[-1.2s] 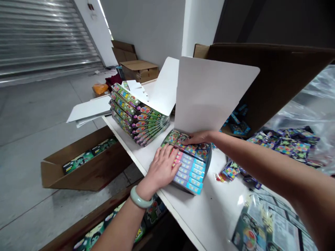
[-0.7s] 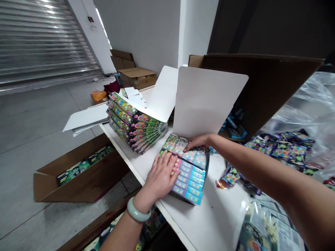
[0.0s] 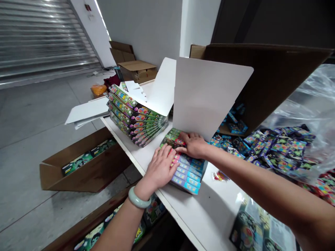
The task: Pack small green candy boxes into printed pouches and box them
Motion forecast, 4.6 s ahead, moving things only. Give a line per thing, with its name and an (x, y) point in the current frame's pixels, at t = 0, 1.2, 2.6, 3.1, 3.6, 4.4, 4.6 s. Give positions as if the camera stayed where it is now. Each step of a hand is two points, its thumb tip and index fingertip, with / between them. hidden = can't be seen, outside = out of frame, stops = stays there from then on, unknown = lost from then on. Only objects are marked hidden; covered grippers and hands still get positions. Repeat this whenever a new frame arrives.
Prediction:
left hand: (177, 162)/(176, 150) (251, 216)/(258, 203) outside outside outside outside outside
right hand: (177, 149)/(180, 134) outside unknown

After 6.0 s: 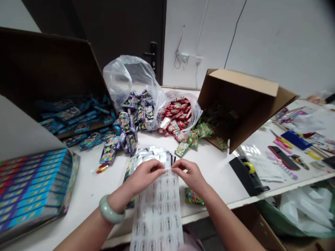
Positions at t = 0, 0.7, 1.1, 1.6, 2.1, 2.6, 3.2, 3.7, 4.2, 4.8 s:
left hand: (163, 173)/(162, 176) (163, 175)/(164, 176) (157, 177)/(156, 179) (158, 178)/(157, 179) (159, 179)/(157, 181) (151, 179)/(152, 173) (151, 180)/(151, 179) (149, 180)/(150, 183) (149, 180)/(151, 176) (148, 180)/(149, 180)
right hand: (170, 172)/(170, 172) (167, 176)/(166, 174) (165, 177)/(165, 172) (165, 177)/(165, 177) (163, 179)/(161, 174) (161, 178)/(159, 180) stops

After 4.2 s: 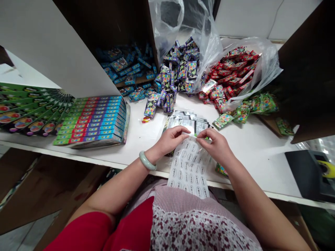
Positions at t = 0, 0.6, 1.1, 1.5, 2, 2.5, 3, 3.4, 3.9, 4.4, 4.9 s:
sheet of oval stickers: (189, 166) (190, 167) (189, 168) (190, 168) (190, 169) (197, 166) (198, 160) (196, 149) (226, 151) (226, 147) (226, 147)
green candy packet: (221, 169) (221, 169) (221, 169) (221, 169) (221, 169) (221, 169) (228, 167) (231, 166) (236, 157) (231, 158) (227, 159)
left hand: (189, 136)/(190, 133) (188, 136)/(188, 136) (187, 137)/(189, 135) (186, 135)/(187, 135) (190, 138)/(187, 139) (188, 133)/(184, 137) (187, 129)/(183, 132) (188, 124)/(183, 124) (222, 127)/(219, 128) (164, 136)/(160, 128) (161, 141)/(158, 131)
right hand: (199, 138)/(198, 139) (199, 138)/(198, 139) (194, 137)/(193, 138) (193, 138)/(192, 138) (190, 138)/(189, 137) (189, 135)/(186, 133) (201, 139)/(197, 128) (231, 172)/(226, 160) (230, 161)/(226, 154) (206, 150)/(206, 147) (190, 151)/(189, 145)

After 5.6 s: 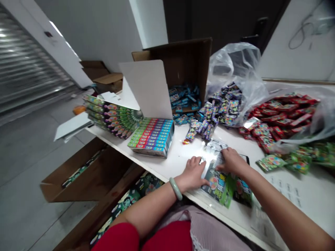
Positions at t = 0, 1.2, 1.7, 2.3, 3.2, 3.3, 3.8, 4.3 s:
green and black printed pouch: (217, 174) (219, 157) (210, 174) (220, 198) (219, 201) (218, 200) (219, 200) (214, 190)
left hand: (210, 187)/(206, 165) (210, 153)/(213, 152) (208, 152)/(206, 145) (217, 165)/(219, 160) (220, 164)/(219, 166) (218, 166)/(219, 169) (218, 170)/(221, 168) (218, 160)/(215, 157)
right hand: (217, 167)/(220, 155) (221, 168)/(221, 163) (221, 182)/(220, 176) (245, 175)/(243, 175) (235, 170)/(236, 174) (236, 176)/(235, 176) (241, 179)/(241, 178) (292, 175)/(284, 171)

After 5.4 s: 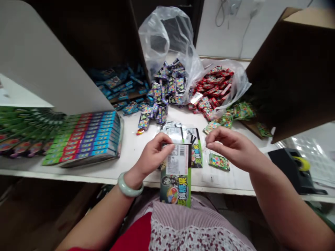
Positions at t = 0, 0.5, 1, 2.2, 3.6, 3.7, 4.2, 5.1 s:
green and black printed pouch: (176, 175) (168, 177) (172, 179) (166, 146) (169, 150) (169, 149) (168, 151) (158, 146)
green candy packet: (211, 128) (211, 128) (211, 128) (193, 140) (191, 148) (191, 147) (190, 149) hidden
left hand: (173, 145)/(172, 145) (168, 146)/(167, 147) (174, 153)/(173, 146) (164, 148)/(160, 139) (161, 165)/(166, 138) (162, 166)/(166, 138) (161, 168)/(165, 140) (153, 156)/(150, 134)
right hand: (208, 144)/(210, 146) (170, 144)/(174, 145) (169, 147)/(173, 150) (197, 132)/(197, 130) (195, 158)/(185, 138) (194, 158)/(183, 139) (190, 160)/(181, 141) (194, 110)/(199, 100)

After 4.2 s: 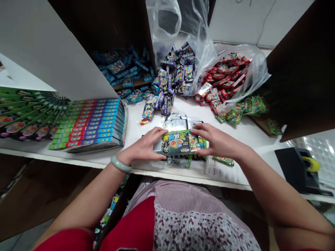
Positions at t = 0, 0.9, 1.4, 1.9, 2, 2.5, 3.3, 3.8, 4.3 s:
green and black printed pouch: (174, 142) (163, 136) (160, 131) (163, 133) (163, 134) (164, 132) (170, 139) (165, 135) (154, 137)
red candy packet: hidden (209, 94) (204, 115) (202, 114) (203, 115) (202, 114) (193, 135) hidden hidden
left hand: (166, 159)/(171, 132) (158, 146)/(156, 124) (157, 142)/(154, 121) (159, 145)/(156, 123) (159, 145)/(156, 123) (161, 145)/(159, 121) (162, 155)/(163, 126) (162, 152)/(158, 125) (152, 153)/(146, 126)
right hand: (196, 153)/(188, 133) (202, 102)/(207, 91) (203, 113)/(204, 111) (209, 116)/(205, 113) (212, 118)/(206, 114) (199, 123)/(199, 106) (199, 146)/(186, 130) (181, 134)/(175, 123) (166, 105)/(170, 102)

